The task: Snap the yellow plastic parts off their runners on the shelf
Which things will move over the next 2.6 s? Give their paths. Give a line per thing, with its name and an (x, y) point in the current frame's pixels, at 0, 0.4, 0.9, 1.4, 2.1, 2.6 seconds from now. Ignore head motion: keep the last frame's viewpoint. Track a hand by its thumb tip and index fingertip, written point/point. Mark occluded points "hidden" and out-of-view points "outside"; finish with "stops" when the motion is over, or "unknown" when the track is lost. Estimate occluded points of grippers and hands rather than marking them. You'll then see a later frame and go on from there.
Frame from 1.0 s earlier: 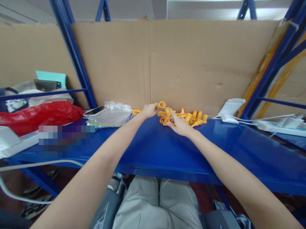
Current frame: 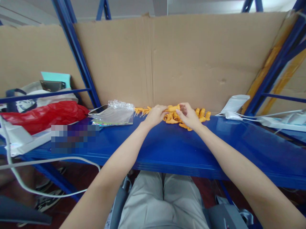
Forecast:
left hand: (167, 112)/(168, 112) (160, 111)/(163, 108) (158, 111)/(161, 104) stops

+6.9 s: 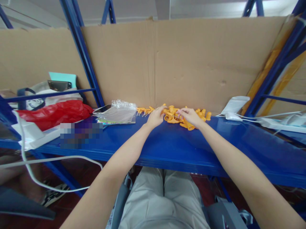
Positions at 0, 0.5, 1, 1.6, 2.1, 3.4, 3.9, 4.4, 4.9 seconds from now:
yellow plastic flared T-shaped part: (171, 113) (171, 113) (178, 105) (178, 107) (174, 100) (171, 112) hidden hidden hidden
yellow plastic flared T-shaped part: hidden hidden hidden hidden hidden hidden (173, 112) (176, 104) (174, 112)
left hand: (162, 114)/(168, 108) (165, 114)/(172, 106) (177, 121)/(175, 121) (176, 122)/(176, 123) (170, 107)/(171, 109) (167, 114)/(168, 113) (171, 114)/(171, 112) (165, 99)/(165, 96) (166, 117)/(167, 108)
right hand: (176, 110)/(177, 114) (167, 118)/(175, 122) (171, 112)/(176, 117) (171, 114)/(175, 119) (177, 114)/(174, 113) (176, 127)/(171, 123) (175, 127)/(170, 122) (177, 114)/(179, 101) (179, 115)/(176, 111)

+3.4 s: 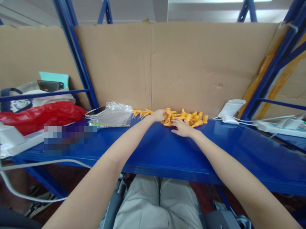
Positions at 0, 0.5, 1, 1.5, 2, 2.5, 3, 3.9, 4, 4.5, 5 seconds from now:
yellow plastic flared T-shaped part: hidden (170, 114) (173, 107) (171, 115) (170, 113) (169, 114) (169, 114) (171, 116) stops
left hand: (164, 116)/(165, 115) (167, 117)/(168, 115) (161, 102)/(162, 99) (162, 120)/(163, 111) (157, 117)/(159, 109) (155, 116)/(158, 107) (157, 116)/(159, 105) (159, 115)/(164, 105) stops
right hand: (172, 131)/(168, 126) (171, 130)/(167, 125) (173, 117)/(176, 104) (175, 118)/(173, 114) (173, 113)/(173, 111) (172, 115)/(174, 113) (172, 110)/(175, 114) (171, 117)/(176, 121) (170, 121)/(176, 124) (171, 122)/(172, 123) (172, 124)/(177, 126)

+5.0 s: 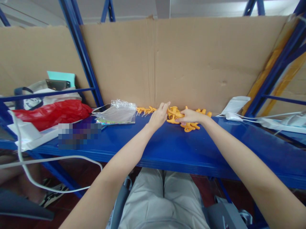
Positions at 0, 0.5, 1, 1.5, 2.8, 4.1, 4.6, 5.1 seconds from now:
yellow plastic flared T-shaped part: (176, 114) (172, 112) (169, 113) (171, 114) (204, 91) hidden hidden hidden
left hand: (165, 113)/(170, 103) (161, 112)/(162, 102) (159, 116)/(157, 109) (159, 111)/(161, 104) (157, 120)/(155, 116) (163, 113)/(167, 106) (172, 106)/(177, 103) (181, 106)/(184, 104)
right hand: (176, 121)/(181, 123) (177, 119)/(178, 122) (171, 112)/(170, 113) (172, 122)/(175, 125) (197, 90)/(202, 90) (206, 119)/(207, 118) (178, 112)/(181, 118) (180, 107)/(178, 114)

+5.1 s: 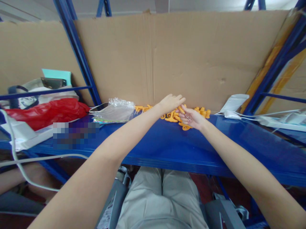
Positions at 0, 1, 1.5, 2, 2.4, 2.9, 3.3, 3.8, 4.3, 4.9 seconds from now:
yellow plastic handle with metal screw: (182, 109) (186, 106) (162, 98) (156, 108) hidden hidden hidden hidden hidden hidden
yellow plastic flared T-shaped part: hidden hidden hidden hidden hidden (166, 110) (158, 94) (180, 113) (180, 119) (181, 118)
left hand: (178, 104)/(182, 102) (181, 115)/(180, 116) (156, 101)/(160, 102) (155, 113)/(155, 118) (164, 111)/(162, 111) (164, 107)/(163, 107) (160, 92)/(157, 94) (183, 113)/(180, 110) (175, 117)/(175, 115) (168, 126)/(166, 124)
right hand: (178, 105)/(176, 112) (180, 106)/(181, 112) (180, 114)/(181, 114) (180, 114)/(180, 115) (176, 116)/(178, 117) (177, 116)/(178, 118) (175, 113)/(176, 117) (180, 102)/(170, 110) (178, 113)/(176, 111) (178, 112)/(177, 111)

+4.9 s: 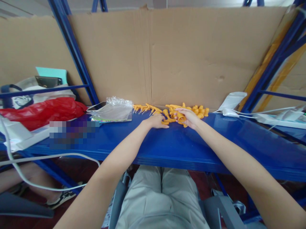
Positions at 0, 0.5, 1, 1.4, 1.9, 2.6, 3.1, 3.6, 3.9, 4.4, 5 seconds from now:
yellow plastic flared T-shaped part: hidden hidden hidden hidden hidden hidden hidden (176, 109) (176, 109) (177, 104) (173, 103)
left hand: (167, 125)/(164, 123) (155, 114)/(156, 112) (149, 97)/(150, 96) (152, 98)/(154, 98) (159, 104)/(161, 106) (166, 107)/(168, 104) (160, 114)/(160, 117) (160, 115)/(163, 114) (156, 113)/(158, 110) (154, 113)/(154, 110) (162, 104)/(169, 95)
right hand: (177, 111)/(176, 109) (176, 111)/(175, 109) (175, 112)/(175, 110) (175, 112)/(174, 110) (175, 112)/(175, 110) (171, 114)/(171, 111) (170, 116)/(170, 113) (169, 115)/(171, 113) (168, 115)/(170, 112) (174, 110)/(174, 106) (173, 110)/(176, 107)

